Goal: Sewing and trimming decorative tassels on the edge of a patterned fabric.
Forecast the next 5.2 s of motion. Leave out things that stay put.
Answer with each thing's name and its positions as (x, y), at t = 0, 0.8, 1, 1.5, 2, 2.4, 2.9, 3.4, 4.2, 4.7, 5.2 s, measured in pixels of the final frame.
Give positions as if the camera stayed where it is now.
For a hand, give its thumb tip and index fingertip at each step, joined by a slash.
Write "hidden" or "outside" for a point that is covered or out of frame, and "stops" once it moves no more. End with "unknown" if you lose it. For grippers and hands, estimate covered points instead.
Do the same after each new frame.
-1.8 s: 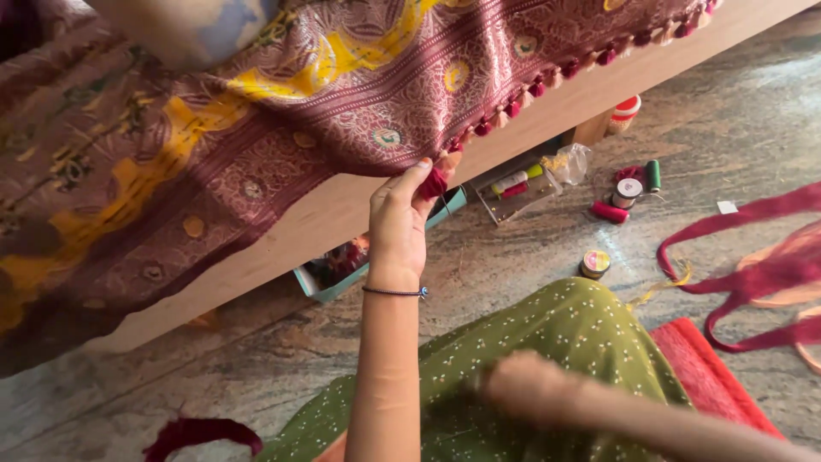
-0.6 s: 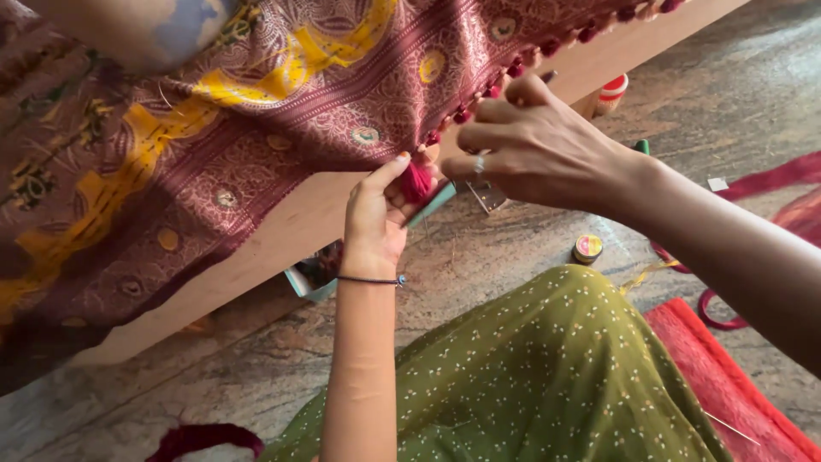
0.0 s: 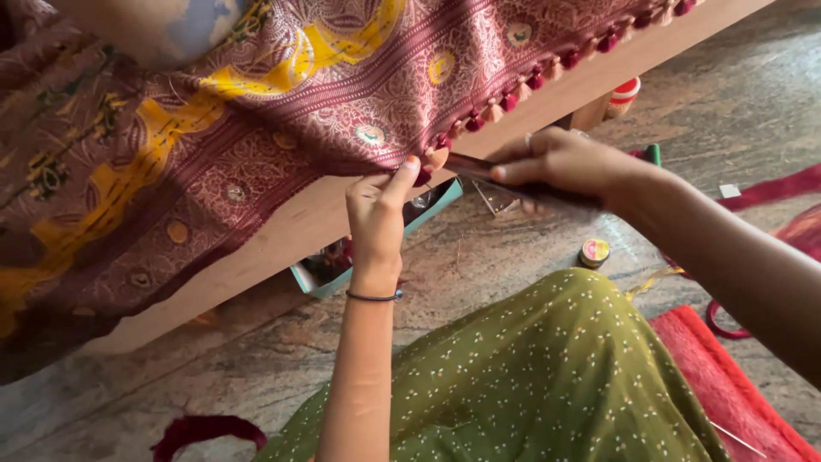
dark brown comb: (520, 181) (546, 169) (542, 154) (547, 161) (546, 327) (497, 394) stops
maroon thread tassel: (422, 173) (433, 185) (423, 180) (431, 188) (427, 183) (426, 164) (437, 173) (424, 169) hidden hidden hidden
left hand: (413, 160)/(428, 163) (414, 163)/(429, 174) (414, 165)/(425, 186) (410, 167)/(426, 176) (415, 169)/(427, 173) (432, 175)/(438, 168) (419, 164)/(441, 159) (422, 167)/(428, 161) (421, 181)/(428, 181) (421, 185)/(426, 181) (412, 183)/(416, 188)
right hand: (500, 177)/(491, 181) (506, 176)/(481, 182) (491, 154)/(470, 157) (500, 168)/(473, 171) (548, 323)/(531, 324) (446, 178)/(433, 175) (439, 175)/(420, 174) (487, 157)/(471, 143) (235, 83)/(212, 69) (214, 104)/(202, 94) (303, 166)/(303, 157)

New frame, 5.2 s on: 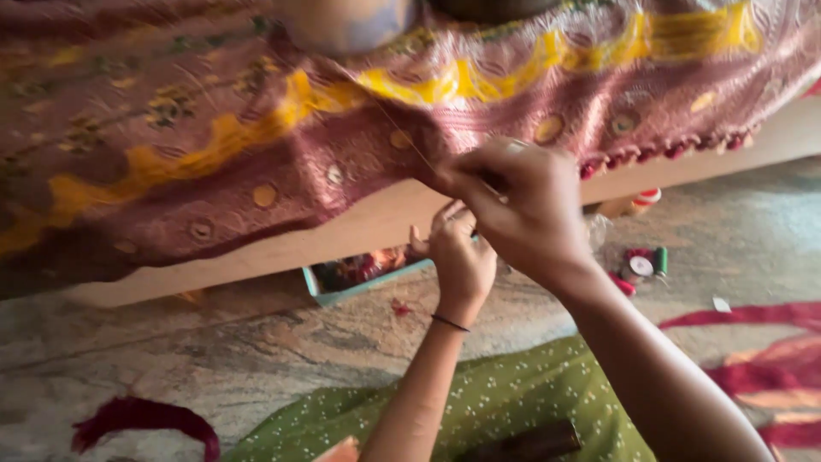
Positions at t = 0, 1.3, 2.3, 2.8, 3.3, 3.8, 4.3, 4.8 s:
maroon thread tassel: hidden hidden (493, 225) (497, 226) (495, 222) (486, 231) (480, 221) (469, 235)
thin gold thread: (408, 139) hidden (719, 435) (786, 419) (588, 305) (486, 246) (486, 198) hidden
left hand: (487, 220)/(486, 226) (475, 190)/(474, 194) (489, 211)/(493, 220) (494, 212)/(497, 214) (492, 213)/(488, 214) (486, 212)/(498, 214) (488, 220)/(495, 223) (481, 225)/(478, 222)
right hand: (450, 178)/(451, 170) (544, 353)/(541, 353) (723, 381)/(693, 381) (795, 305)/(771, 308) outside (511, 212)/(507, 207) (501, 178)/(508, 181) (451, 195)/(452, 189)

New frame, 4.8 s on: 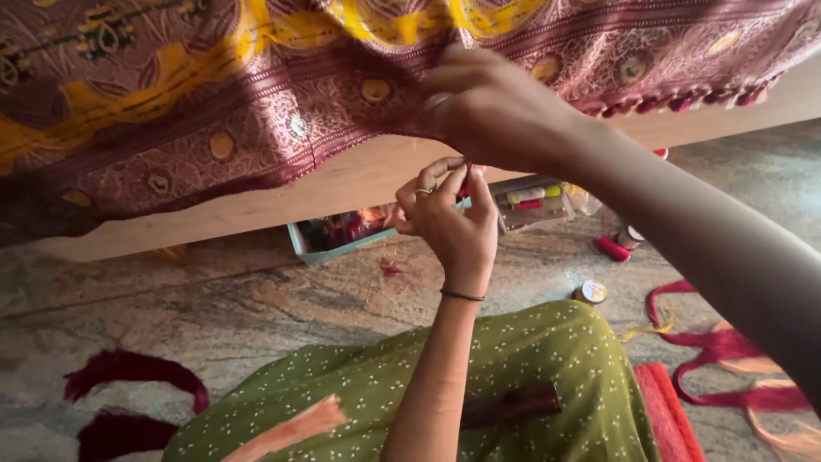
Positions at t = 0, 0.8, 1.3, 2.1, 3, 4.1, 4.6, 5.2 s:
maroon thread tassel: (464, 184) (477, 183) (480, 169) (490, 170) hidden (498, 163) (507, 165) (512, 157)
thin gold thread: hidden hidden hidden hidden hidden (491, 142) (472, 129) (498, 164)
left hand: (478, 172)/(475, 169) (493, 172)/(496, 171) (490, 175)/(495, 168) (498, 176)/(495, 175) (513, 173)/(497, 175) (510, 168)/(488, 165) (499, 152)/(496, 152) (506, 155)/(496, 150)
right hand: (445, 136)/(446, 129) (487, 146)/(489, 149) (519, 151)/(511, 150) (446, 134)/(464, 130) (513, 183)/(506, 168) (516, 143)/(514, 151) (533, 150)/(532, 152) (526, 151)/(531, 138)

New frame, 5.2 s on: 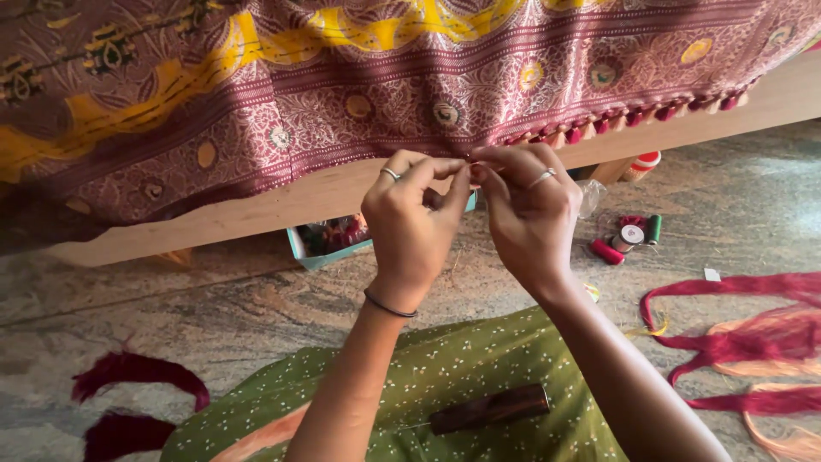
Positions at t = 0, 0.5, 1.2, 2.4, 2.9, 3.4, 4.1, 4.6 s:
maroon thread tassel: (472, 173) (471, 176) (483, 175) (460, 182) (473, 179) (478, 198) (469, 190) (460, 178)
thin gold thread: (462, 180) (484, 209) (474, 211) (453, 213) (467, 221) (484, 224) (474, 209) hidden
left hand: (466, 171)/(456, 166) (455, 164)/(459, 171) (474, 171)/(481, 164) (453, 160)/(452, 161) (451, 155)/(452, 172) (467, 155)/(473, 192) (445, 136)/(446, 182) (473, 183)/(448, 170)
right hand: (485, 167)/(490, 154) (488, 175)/(489, 173) (496, 169)/(495, 165) (468, 178)/(470, 165) (513, 149)/(515, 145) (506, 144)/(502, 134) (498, 150)/(496, 152) (497, 450)/(511, 448)

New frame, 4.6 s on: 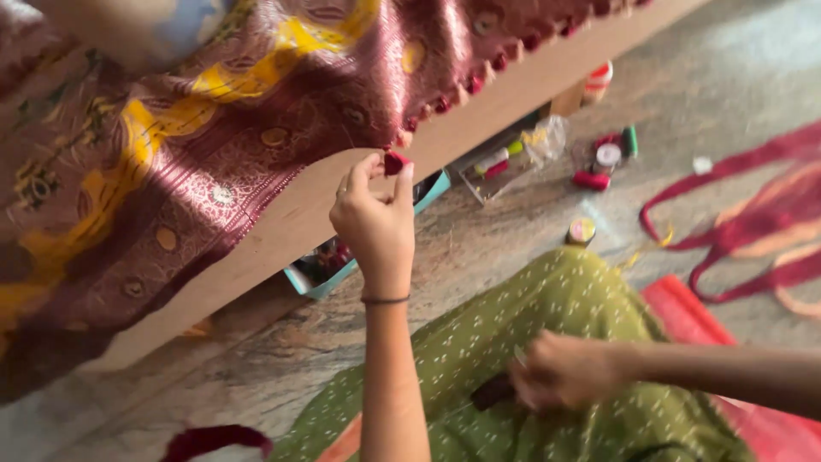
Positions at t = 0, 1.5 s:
left hand: (406, 164)/(381, 159) (359, 175)/(362, 182)
right hand: (527, 400)/(541, 394) (568, 276)/(582, 288)

